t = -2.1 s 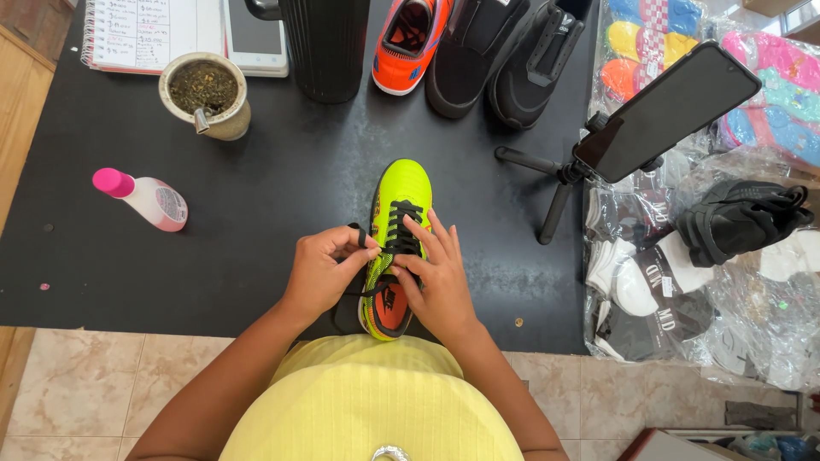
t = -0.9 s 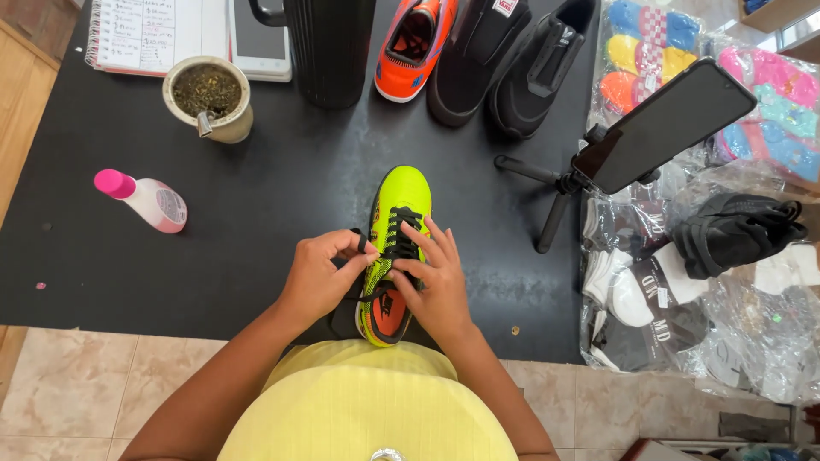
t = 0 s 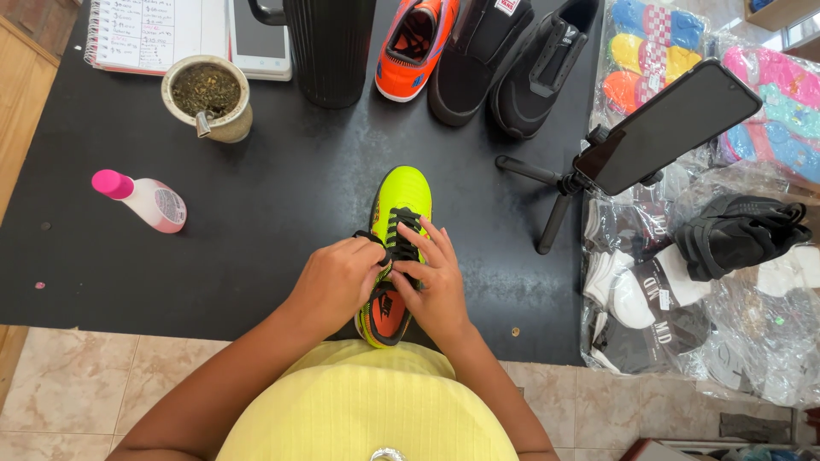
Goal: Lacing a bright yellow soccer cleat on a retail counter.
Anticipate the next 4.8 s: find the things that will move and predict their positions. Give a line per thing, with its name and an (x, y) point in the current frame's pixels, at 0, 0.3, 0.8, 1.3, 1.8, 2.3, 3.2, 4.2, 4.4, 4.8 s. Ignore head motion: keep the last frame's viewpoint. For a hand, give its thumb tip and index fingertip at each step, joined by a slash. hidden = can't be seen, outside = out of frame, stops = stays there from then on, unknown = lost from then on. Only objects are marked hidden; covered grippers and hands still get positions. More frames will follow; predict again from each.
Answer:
bright yellow soccer cleat: (396, 254) (395, 254) (394, 252) (397, 250) (398, 251) (398, 251) (399, 252) (392, 251) (383, 239) (395, 293)
black shoelace: (400, 246) (398, 246) (397, 243) (403, 253) (402, 254) (401, 254) (402, 245) (398, 247) (380, 232) (395, 279)
left hand: (375, 265)/(379, 264) (379, 259)/(376, 259) (390, 277)/(375, 257) (392, 276)/(360, 270) (376, 257)/(369, 263) (376, 264)/(377, 271) (394, 281)/(368, 260) (365, 282)/(358, 264) (346, 218)/(352, 201) (370, 260)/(361, 235)
right hand: (391, 269)/(393, 269) (389, 269)/(390, 268) (391, 271)/(393, 271) (468, 362)/(468, 365) (461, 363)/(460, 368) (459, 362)/(457, 365) (485, 387)/(481, 393) (426, 223)/(399, 207) (400, 222)/(401, 209) (397, 307)/(423, 289)

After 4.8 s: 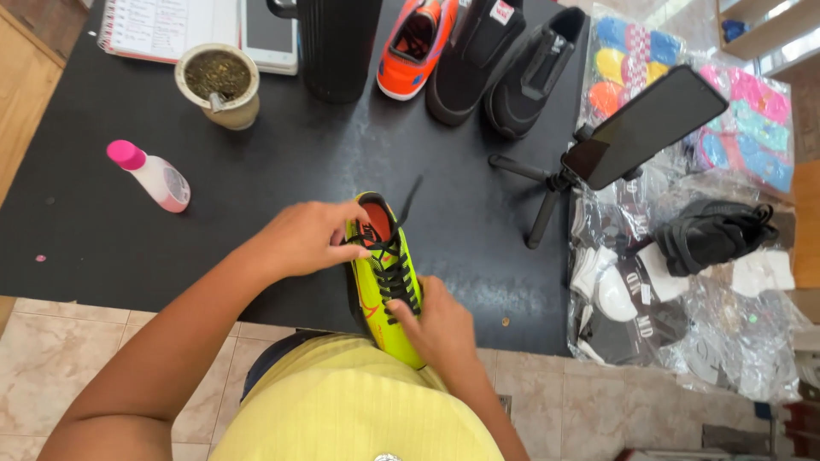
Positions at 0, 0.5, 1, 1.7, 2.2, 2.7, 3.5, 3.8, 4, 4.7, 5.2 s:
black shoelace: (391, 269) (393, 273) (392, 271) (393, 270) (394, 261) (394, 264) (392, 267) (393, 272) (395, 277) (395, 279) (411, 283)
left hand: (368, 249)/(359, 227) (372, 241)/(384, 235) (375, 230)/(367, 217) (390, 148)/(372, 160) (371, 193)/(368, 212) (389, 200)/(387, 203) (370, 224)/(369, 221) (381, 255)/(381, 252) (387, 268)/(377, 254) (403, 263)/(367, 248) (419, 258)/(402, 244)
right hand: (392, 299)/(416, 284) (426, 241)/(422, 233) (383, 286)/(404, 234) (396, 199)/(389, 201) (403, 181)/(401, 192) (398, 213)/(393, 200) (386, 206)/(384, 199) (389, 236)/(386, 229) (386, 237)/(388, 228) (390, 245)/(394, 231) (416, 241)/(416, 239)

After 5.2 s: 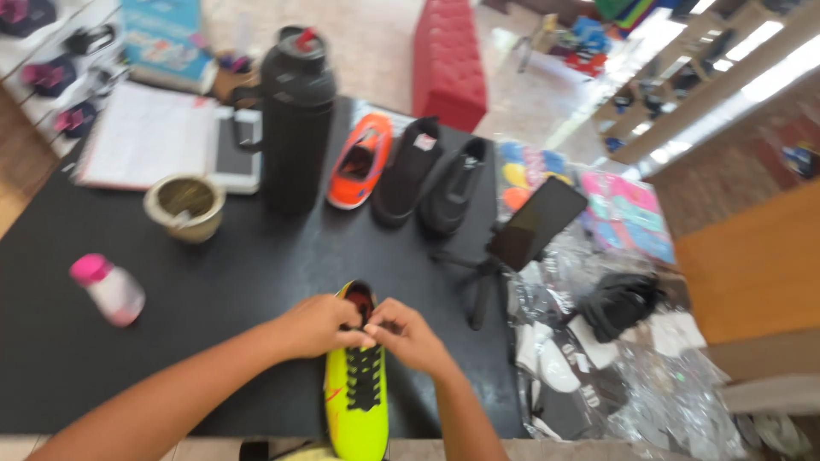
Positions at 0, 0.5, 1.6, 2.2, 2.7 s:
bright yellow soccer cleat: (357, 375) (360, 366) (375, 285) (372, 272) (361, 338)
black shoelace: (364, 371) (362, 366) (393, 308) (373, 338) (360, 358)
left hand: (370, 344)/(354, 334) (371, 330)/(349, 342) (394, 327)/(385, 325) (379, 332)/(364, 318) (344, 325)/(334, 336)
right hand: (366, 329)/(367, 327) (367, 326)/(377, 330) (371, 352)/(386, 301) (362, 356)/(383, 290) (387, 409)/(408, 361)

